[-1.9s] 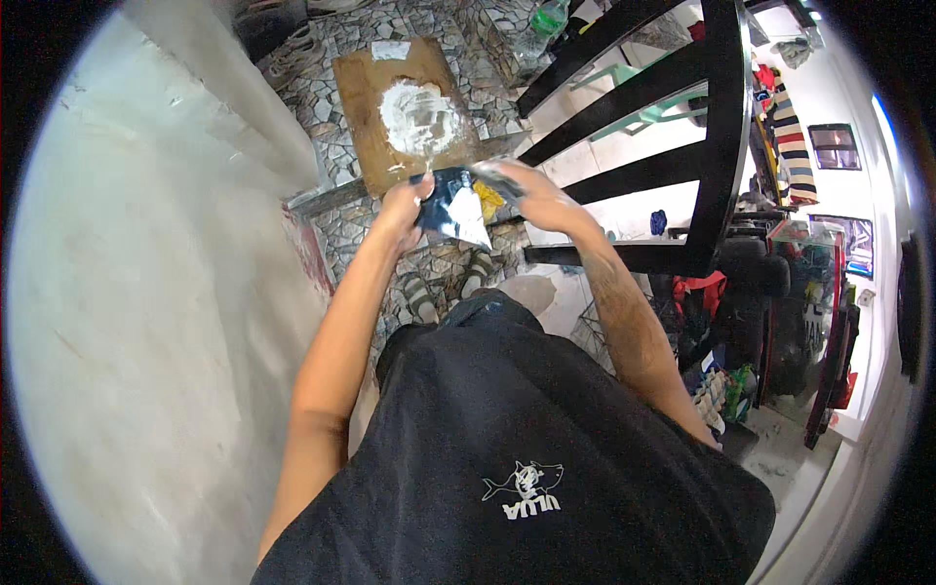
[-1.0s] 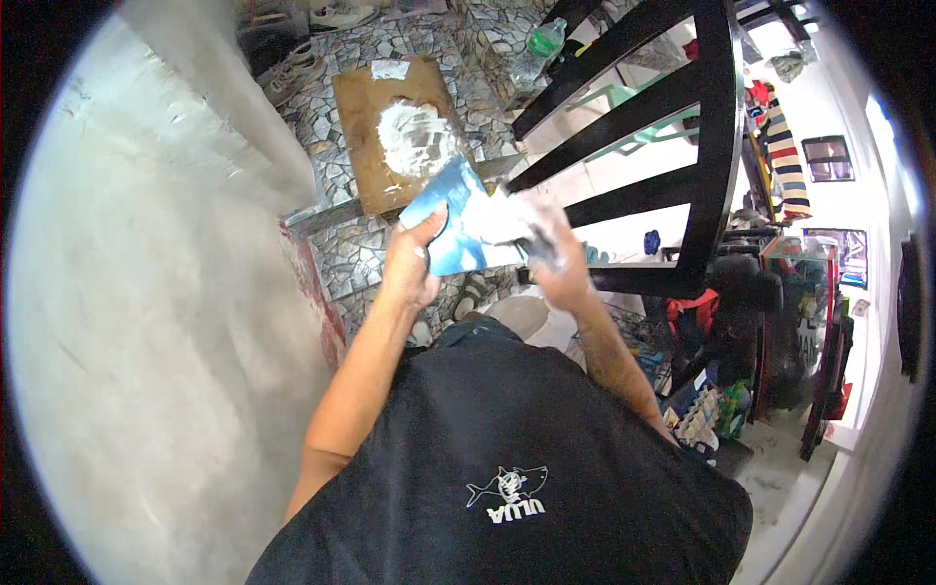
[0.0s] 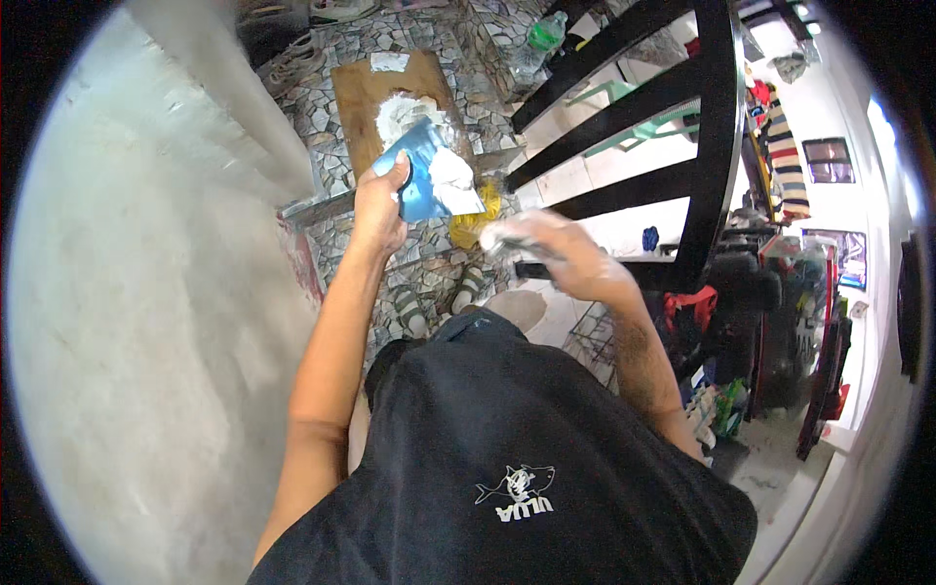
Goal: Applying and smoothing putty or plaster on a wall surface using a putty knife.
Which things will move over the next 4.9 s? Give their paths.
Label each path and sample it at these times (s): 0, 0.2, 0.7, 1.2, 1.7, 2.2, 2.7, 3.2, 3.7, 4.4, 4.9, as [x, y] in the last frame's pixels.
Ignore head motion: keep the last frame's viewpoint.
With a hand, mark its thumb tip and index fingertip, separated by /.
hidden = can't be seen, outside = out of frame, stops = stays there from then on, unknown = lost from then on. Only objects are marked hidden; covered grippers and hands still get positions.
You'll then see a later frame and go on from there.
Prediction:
blue steel putty knife: [424, 175] [456, 201] [450, 227] [398, 235] [450, 208] [425, 197] [421, 180] [444, 208] [424, 228] [419, 270] [423, 162]
dark steel putty knife: [519, 244] [541, 221] [489, 207] [433, 273] [516, 226] [516, 207] [520, 247] [522, 235] [452, 240] [449, 158] [442, 160]
left hand: [404, 154]/[419, 155] [437, 181]/[451, 172] [440, 194]/[445, 195] [387, 218]/[385, 221] [438, 193]/[447, 186] [397, 183]/[413, 176] [393, 164]/[407, 158] [417, 193]/[427, 183] [416, 203]/[424, 210] [405, 263]/[409, 269] [423, 172]/[420, 168]
right hand: [548, 254]/[501, 231] [544, 243]/[540, 193] [499, 218]/[480, 195] [453, 276]/[426, 253] [526, 245]/[507, 204] [540, 230]/[515, 187] [553, 259]/[508, 234] [538, 256]/[515, 224] [461, 247]/[439, 228] [458, 167]/[451, 149] [448, 167]/[451, 154]

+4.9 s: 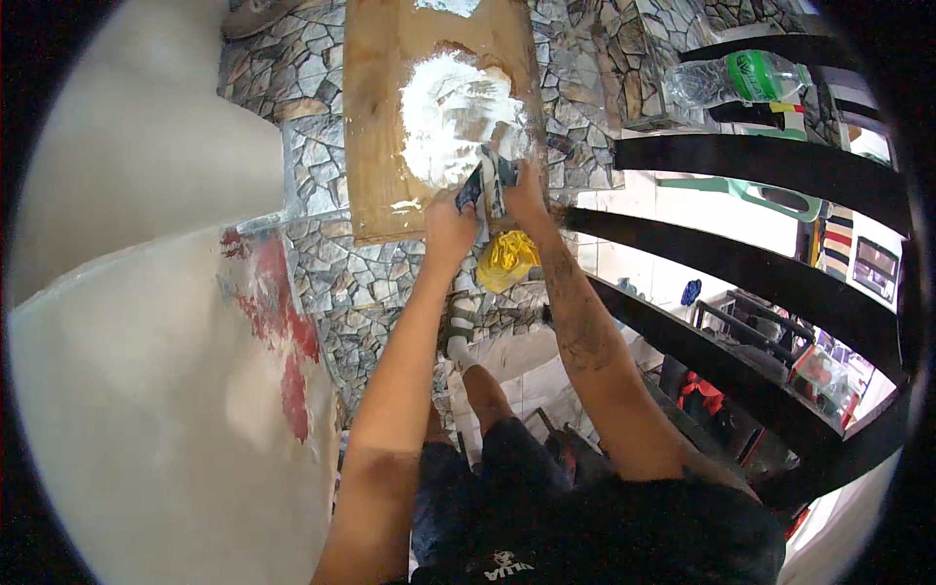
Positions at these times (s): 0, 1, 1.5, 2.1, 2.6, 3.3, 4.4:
blue steel putty knife: [471, 187] [490, 271] [471, 246] [477, 241] [483, 245] [470, 243] [432, 162]
dark steel putty knife: [499, 175] [484, 91] [474, 103] [460, 108] [442, 130] [487, 139] [465, 169]
left hand: [467, 205]/[462, 195] [479, 275]/[469, 270] [462, 252]/[452, 244] [469, 248]/[457, 241] [474, 252]/[463, 245] [461, 256]/[455, 247] [426, 161]/[413, 161]
right hand: [506, 191]/[515, 167] [489, 81]/[487, 65] [469, 95]/[476, 79] [458, 105]/[460, 85] [441, 125]/[433, 111] [516, 145]/[498, 134] [467, 175]/[476, 160]

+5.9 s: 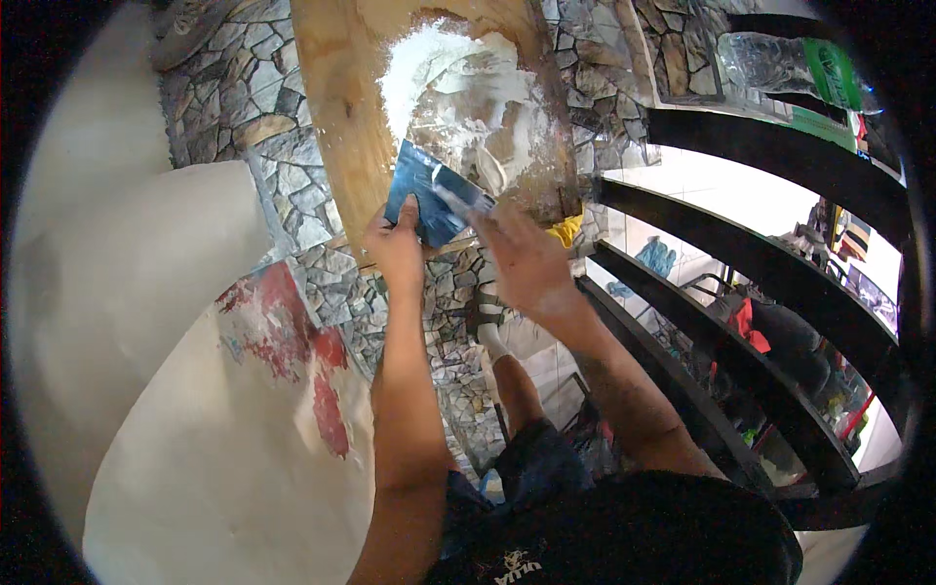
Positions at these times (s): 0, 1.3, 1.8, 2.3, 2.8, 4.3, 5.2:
blue steel putty knife: [431, 195] [439, 183] [447, 180] [417, 182] [441, 181] [476, 172] [404, 169]
dark steel putty knife: [459, 205] [443, 204] [455, 144] [606, 191] [537, 226] [515, 167] [542, 155]
left hand: [410, 196]/[417, 207] [432, 205]/[435, 211] [457, 202]/[459, 204] [400, 228]/[408, 211] [421, 227]/[432, 217] [467, 198]/[470, 193] [383, 176]/[371, 178]
right hand: [502, 245]/[478, 214] [467, 238]/[458, 209] [488, 184]/[471, 150] [622, 205]/[633, 193] [572, 258]/[551, 229] [534, 214]/[531, 201] [575, 177]/[576, 168]

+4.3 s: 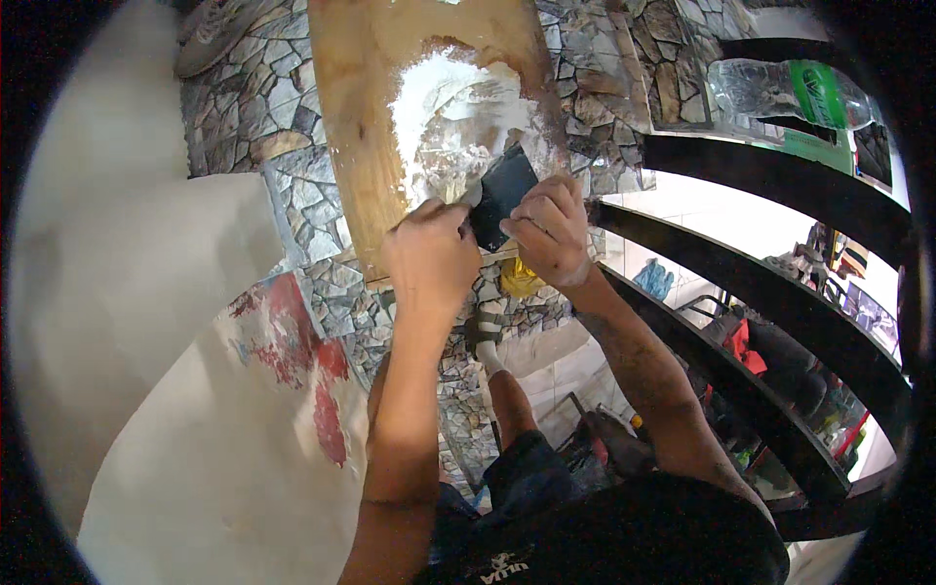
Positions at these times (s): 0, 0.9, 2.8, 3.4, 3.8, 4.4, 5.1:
blue steel putty knife: [468, 199] [403, 195] [482, 260] [446, 219] [451, 237] [414, 240] [405, 224]
dark steel putty knife: [505, 195] [531, 182] [529, 216] [557, 237] [539, 244] [506, 178] [558, 189]
left hand: [460, 223]/[462, 218] [384, 200]/[373, 202] [486, 277]/[481, 249] [448, 258]/[450, 243] [465, 284]/[463, 285] [412, 259]/[406, 247] [382, 234]/[377, 248]
right hand: [522, 237]/[518, 226] [562, 202]/[563, 194] [541, 244]/[554, 207] [575, 264]/[573, 238] [576, 276]/[557, 253] [533, 195]/[533, 189] [579, 198]/[592, 197]

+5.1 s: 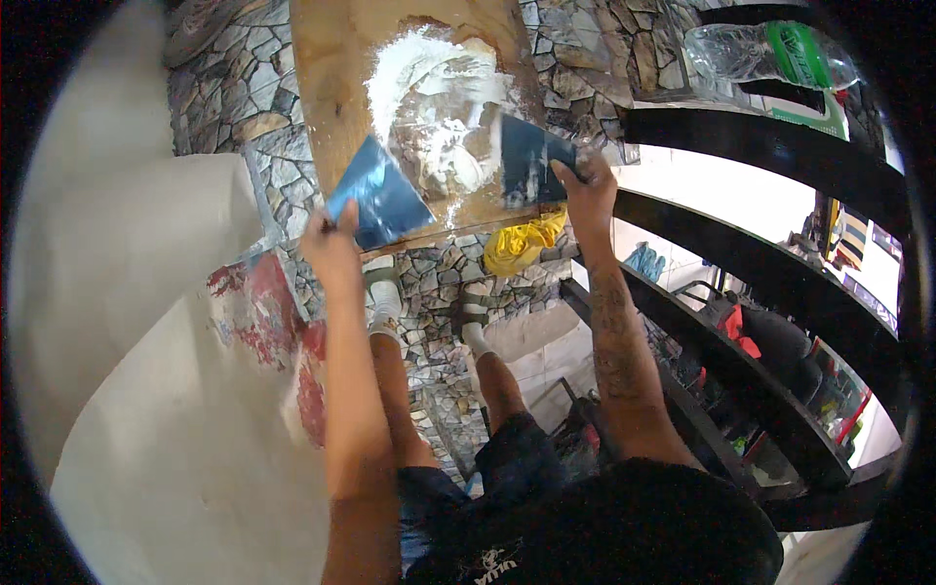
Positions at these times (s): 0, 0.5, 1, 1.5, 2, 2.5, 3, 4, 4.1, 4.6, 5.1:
blue steel putty knife: [374, 196] [443, 230] [414, 199] [417, 218] [398, 206] [410, 213] [395, 212] [334, 272] [328, 266] [338, 247] [373, 237]
dark steel putty knife: [532, 159] [504, 185] [539, 243] [440, 200] [509, 255] [490, 229] [485, 152] [408, 225] [419, 209] [458, 169] [475, 213]
left hand: [352, 206]/[347, 220] [438, 243]/[430, 234] [402, 228]/[402, 222] [415, 235]/[398, 247] [391, 256]/[393, 257] [405, 260]/[404, 275] [374, 224]/[367, 218] [312, 288]/[311, 288] [315, 282]/[312, 284] [314, 258]/[309, 257] [348, 246]/[344, 246]
right hand: [554, 168]/[567, 167] [516, 201]/[526, 189] [541, 244]/[544, 231] [468, 249]/[463, 239] [555, 309]/[562, 303] [539, 256]/[544, 255] [510, 194]/[506, 184] [393, 270]/[393, 263] [399, 244]/[397, 237] [469, 169]/[484, 162] [499, 243]/[496, 238]

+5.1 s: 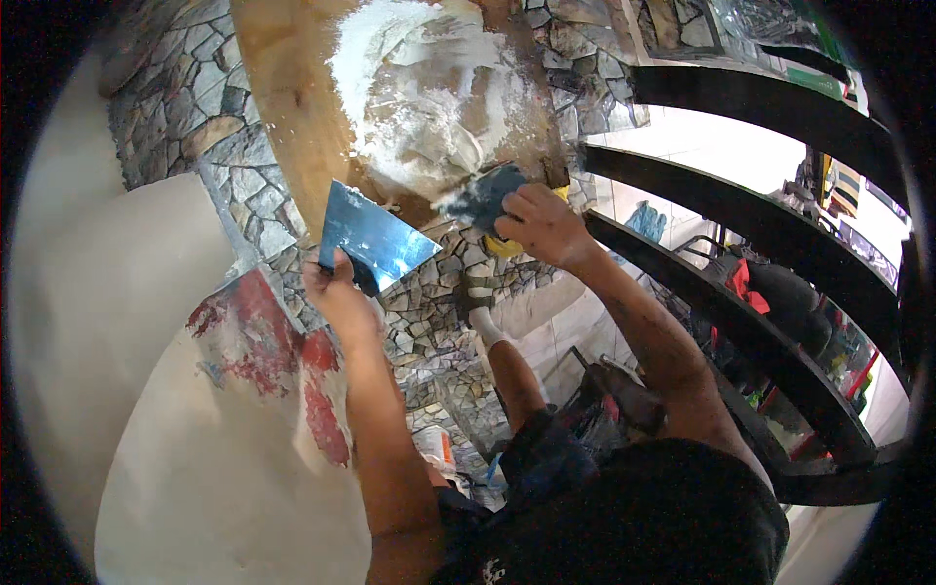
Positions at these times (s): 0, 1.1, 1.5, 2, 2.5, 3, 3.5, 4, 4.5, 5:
blue steel putty knife: [370, 238] [390, 241] [398, 242] [390, 247] [436, 275] [453, 259] stops
dark steel putty knife: [486, 197] [440, 108] [463, 154] [462, 133] [442, 147] [450, 132] [457, 120] [449, 114] [444, 112] [458, 116]
left hand: [342, 252]/[338, 254] [357, 253]/[353, 249] [369, 250]/[363, 244] [362, 253]/[354, 247] [411, 271]/[395, 261] [431, 257]/[417, 249] unknown
right hand: [517, 229]/[514, 224] [452, 93]/[428, 66] [490, 170]/[477, 148] [463, 165]/[463, 136] [478, 166]/[464, 151] [486, 156]/[467, 141] [480, 137]/[457, 126] [476, 131]/[444, 115] [494, 124]/[464, 111] [482, 129]/[457, 121]

